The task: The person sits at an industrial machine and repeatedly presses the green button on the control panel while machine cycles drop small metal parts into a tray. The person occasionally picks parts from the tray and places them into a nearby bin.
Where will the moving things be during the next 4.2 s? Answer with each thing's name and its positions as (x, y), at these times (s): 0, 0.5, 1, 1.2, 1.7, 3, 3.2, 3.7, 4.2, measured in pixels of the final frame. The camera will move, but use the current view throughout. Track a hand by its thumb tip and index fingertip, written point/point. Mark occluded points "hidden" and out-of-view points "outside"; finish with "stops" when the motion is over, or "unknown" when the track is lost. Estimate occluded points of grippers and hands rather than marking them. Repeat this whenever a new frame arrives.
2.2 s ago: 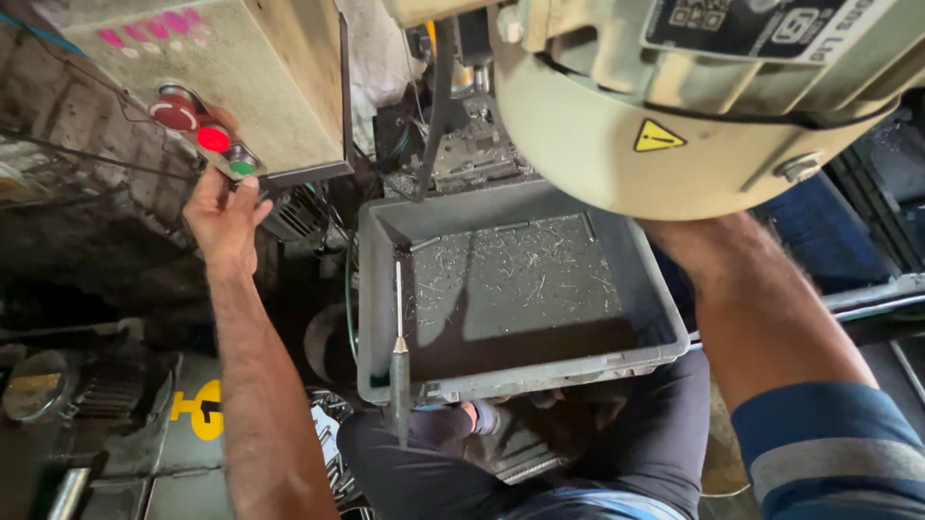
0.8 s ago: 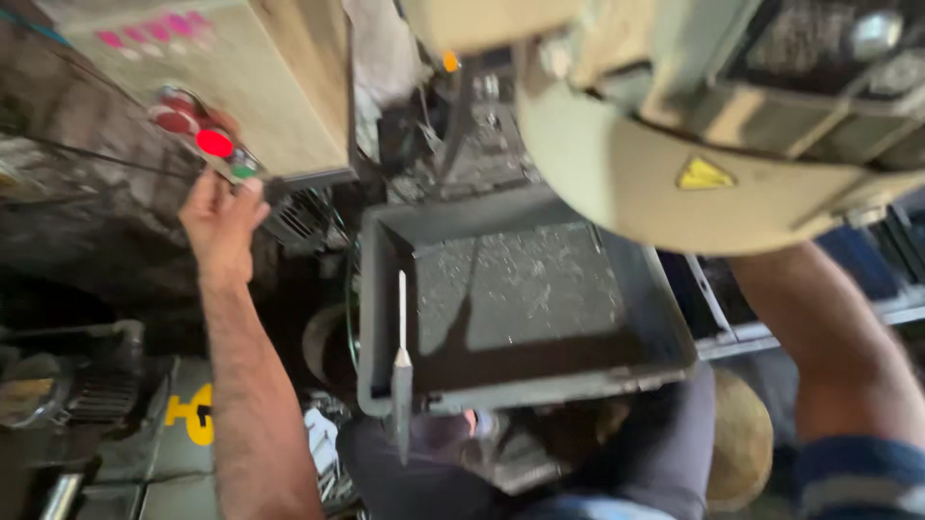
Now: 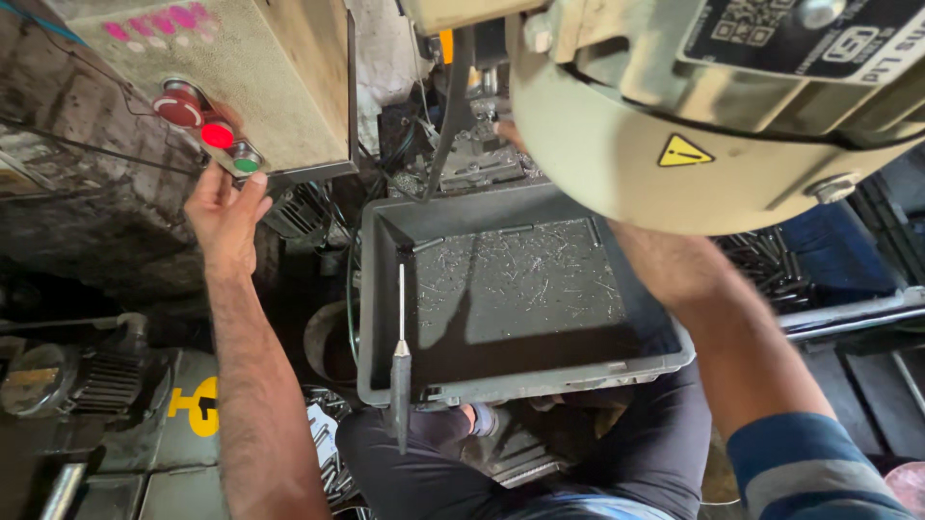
right hand: (521, 98)/(526, 70) (567, 99)/(574, 70) (601, 229)/(594, 203) (527, 247)/(511, 231) (533, 219)/(529, 217) (499, 107)/(512, 105) (502, 118)/(516, 117) (601, 74)/(606, 86) (557, 95)/(566, 105)

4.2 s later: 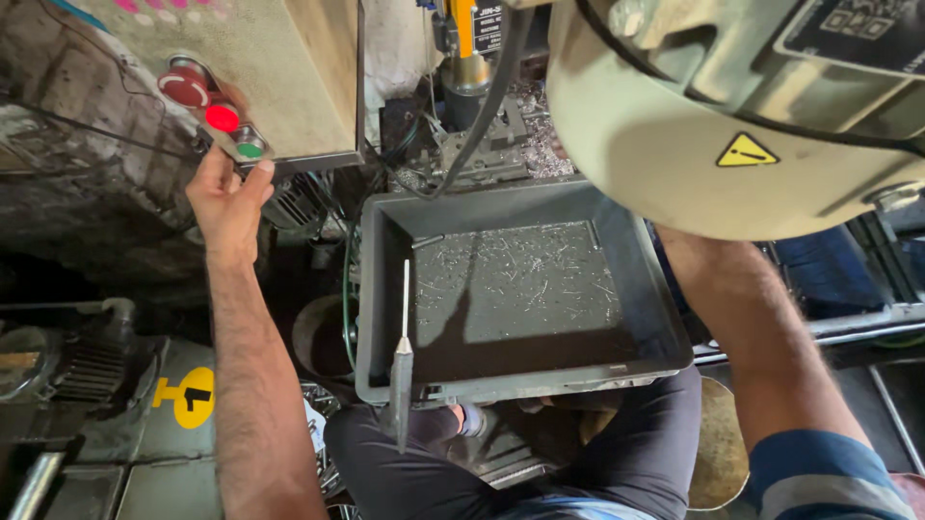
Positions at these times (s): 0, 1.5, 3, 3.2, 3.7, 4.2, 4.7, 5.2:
left hand: (270, 157)/(243, 120) (255, 144)/(239, 120) (266, 167)/(238, 130) (265, 167)/(237, 130) (263, 168)/(235, 130) (266, 166)/(239, 129) stops
right hand: (567, 97)/(575, 107) (612, 71)/(592, 96) (671, 302)/(655, 290) (671, 300)/(653, 289) (671, 299)/(653, 289) (661, 216)/(659, 193) (600, 118)/(601, 96) (520, 108)/(523, 87)

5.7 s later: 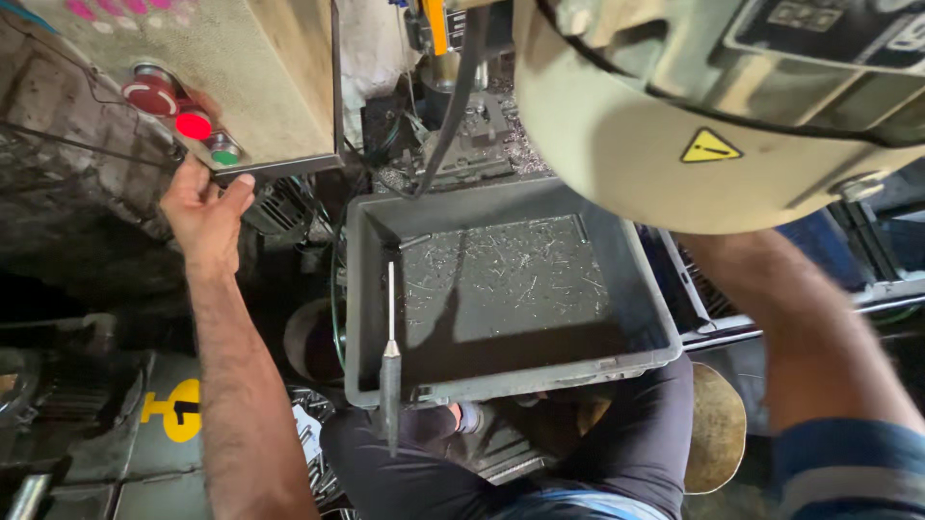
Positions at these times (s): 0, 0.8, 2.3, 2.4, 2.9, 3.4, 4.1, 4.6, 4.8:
small metal pin: (415, 241) (415, 241) (415, 241) (415, 241) (406, 242) (454, 245) hidden hidden hidden
right hand: (534, 112)/(536, 91) (527, 115)/(528, 96) (783, 148)/(791, 121) (772, 171)/(776, 141) (429, 256)/(417, 248) (464, 255)/(457, 239) (496, 98)/(494, 88) (498, 106)/(500, 98) (510, 102)/(508, 95)

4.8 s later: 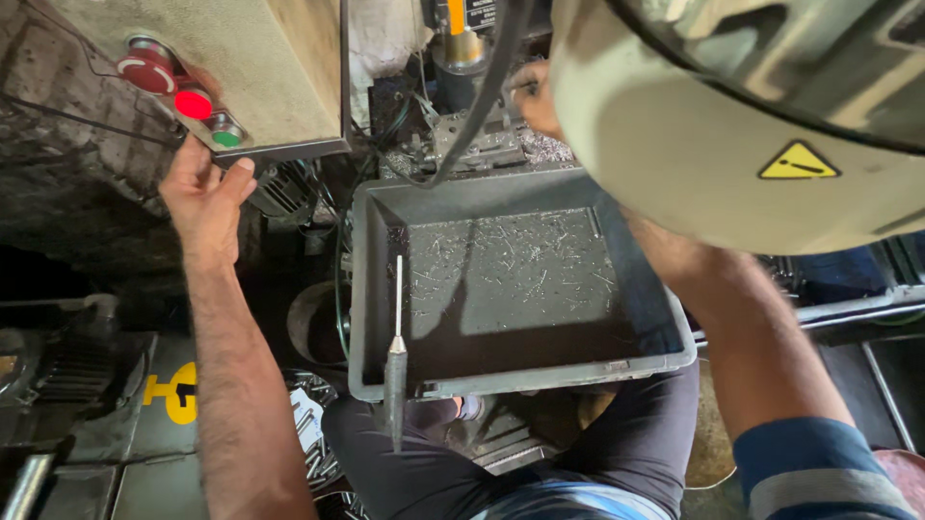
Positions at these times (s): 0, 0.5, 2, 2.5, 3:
right hand: (527, 86)/(525, 79) (624, 127)/(612, 120) (490, 122)/(484, 106) (611, 179)/(601, 163) (618, 162)/(599, 158)

